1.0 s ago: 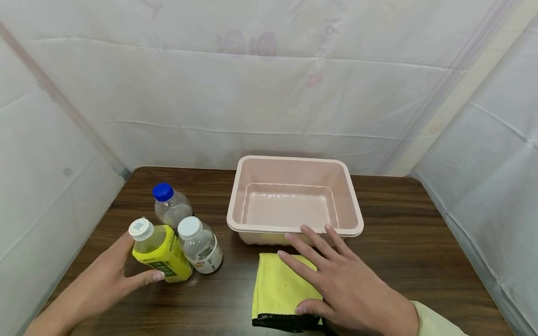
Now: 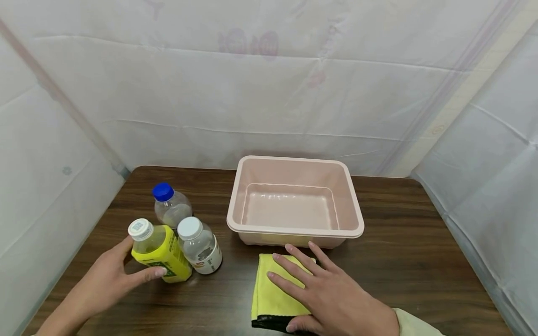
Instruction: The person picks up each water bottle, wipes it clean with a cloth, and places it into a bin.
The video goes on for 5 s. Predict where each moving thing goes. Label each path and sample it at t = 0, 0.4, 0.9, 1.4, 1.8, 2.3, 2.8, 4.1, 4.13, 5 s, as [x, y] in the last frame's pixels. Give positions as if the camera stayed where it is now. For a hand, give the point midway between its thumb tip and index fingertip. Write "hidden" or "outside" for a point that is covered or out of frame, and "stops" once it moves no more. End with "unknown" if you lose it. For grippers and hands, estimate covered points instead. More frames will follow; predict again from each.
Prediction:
yellow-labeled bottle with white cap: [161, 253] [160, 252] [161, 254] [160, 255] [159, 257] [159, 262] [162, 269] [175, 284] [176, 284] [194, 287]
left hand: [151, 253] [152, 252] [151, 250] [149, 255] [148, 260] [147, 264] [149, 271] [166, 287] [167, 288] [187, 291]
right hand: [270, 301] [271, 299] [270, 295] [271, 295] [270, 298] [272, 297] [270, 297] [272, 292] stops

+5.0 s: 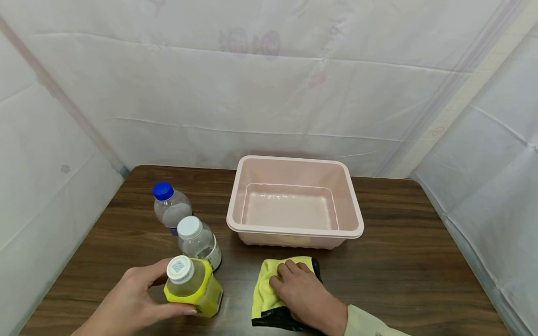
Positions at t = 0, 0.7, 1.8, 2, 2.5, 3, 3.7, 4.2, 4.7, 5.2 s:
yellow-labeled bottle with white cap: [193, 287] [204, 287] [222, 280] [228, 277] [240, 277] [252, 276] [264, 279] [271, 280] [277, 277] [286, 274]
yellow cloth with black trim: [280, 291] [281, 291] [299, 292] [302, 290] [309, 291] [316, 289] [321, 289] [324, 290] [327, 288] [329, 283]
left hand: [187, 291] [200, 290] [220, 281] [226, 280] [237, 277] [249, 278] [262, 281] [270, 283] [274, 282] [282, 278]
right hand: [274, 290] [277, 287] [301, 289] [305, 289] [314, 292] [323, 291] [331, 291] [333, 292] [329, 280] [331, 277]

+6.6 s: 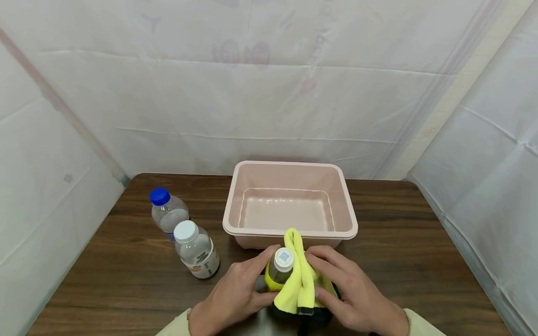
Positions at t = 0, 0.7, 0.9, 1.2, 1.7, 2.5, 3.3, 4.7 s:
yellow cloth with black trim: [303, 280] [304, 279] [305, 279] [306, 278] [305, 279] [305, 296] stops
right hand: [298, 273] [299, 270] [300, 268] [299, 268] [300, 269] [302, 285] [297, 284] [305, 293]

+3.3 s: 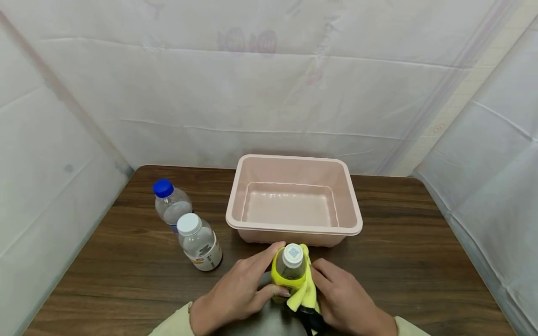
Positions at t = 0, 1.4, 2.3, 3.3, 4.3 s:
yellow cloth with black trim: [307, 291] [311, 291] [315, 285] [312, 279] [314, 304]
right hand: [300, 279] [308, 288] [306, 276] [304, 268] [312, 303]

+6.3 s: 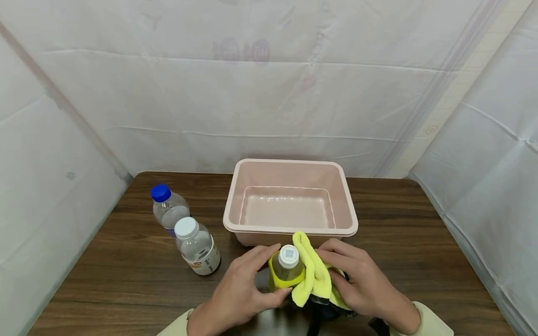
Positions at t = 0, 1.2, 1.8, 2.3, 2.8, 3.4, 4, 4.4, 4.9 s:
yellow-labeled bottle with white cap: [288, 269] [286, 271] [286, 273] [286, 273] [286, 272] [285, 268] [280, 269] stops
yellow cloth with black trim: [316, 277] [306, 291] [306, 303] [312, 305] [314, 300] [314, 289] [319, 284] [307, 279] [301, 277]
right hand: [309, 265] [299, 277] [300, 289] [303, 296] [311, 288] [304, 275] [308, 271] [296, 261] [295, 265]

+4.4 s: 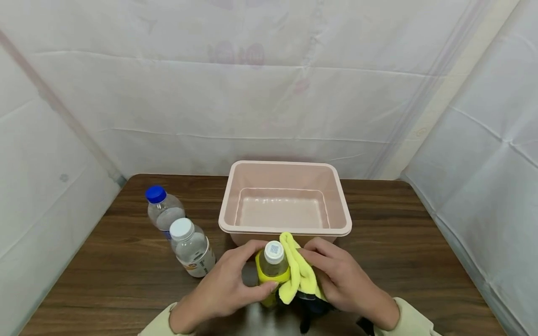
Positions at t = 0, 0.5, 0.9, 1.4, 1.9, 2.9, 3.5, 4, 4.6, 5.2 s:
yellow cloth with black trim: [302, 277] [296, 275] [296, 289] [298, 299] [309, 297] [311, 294] stops
right hand: [291, 261] [290, 265] [291, 277] [292, 288] [300, 292] [292, 301] [290, 287] [299, 275] [311, 250] [317, 237]

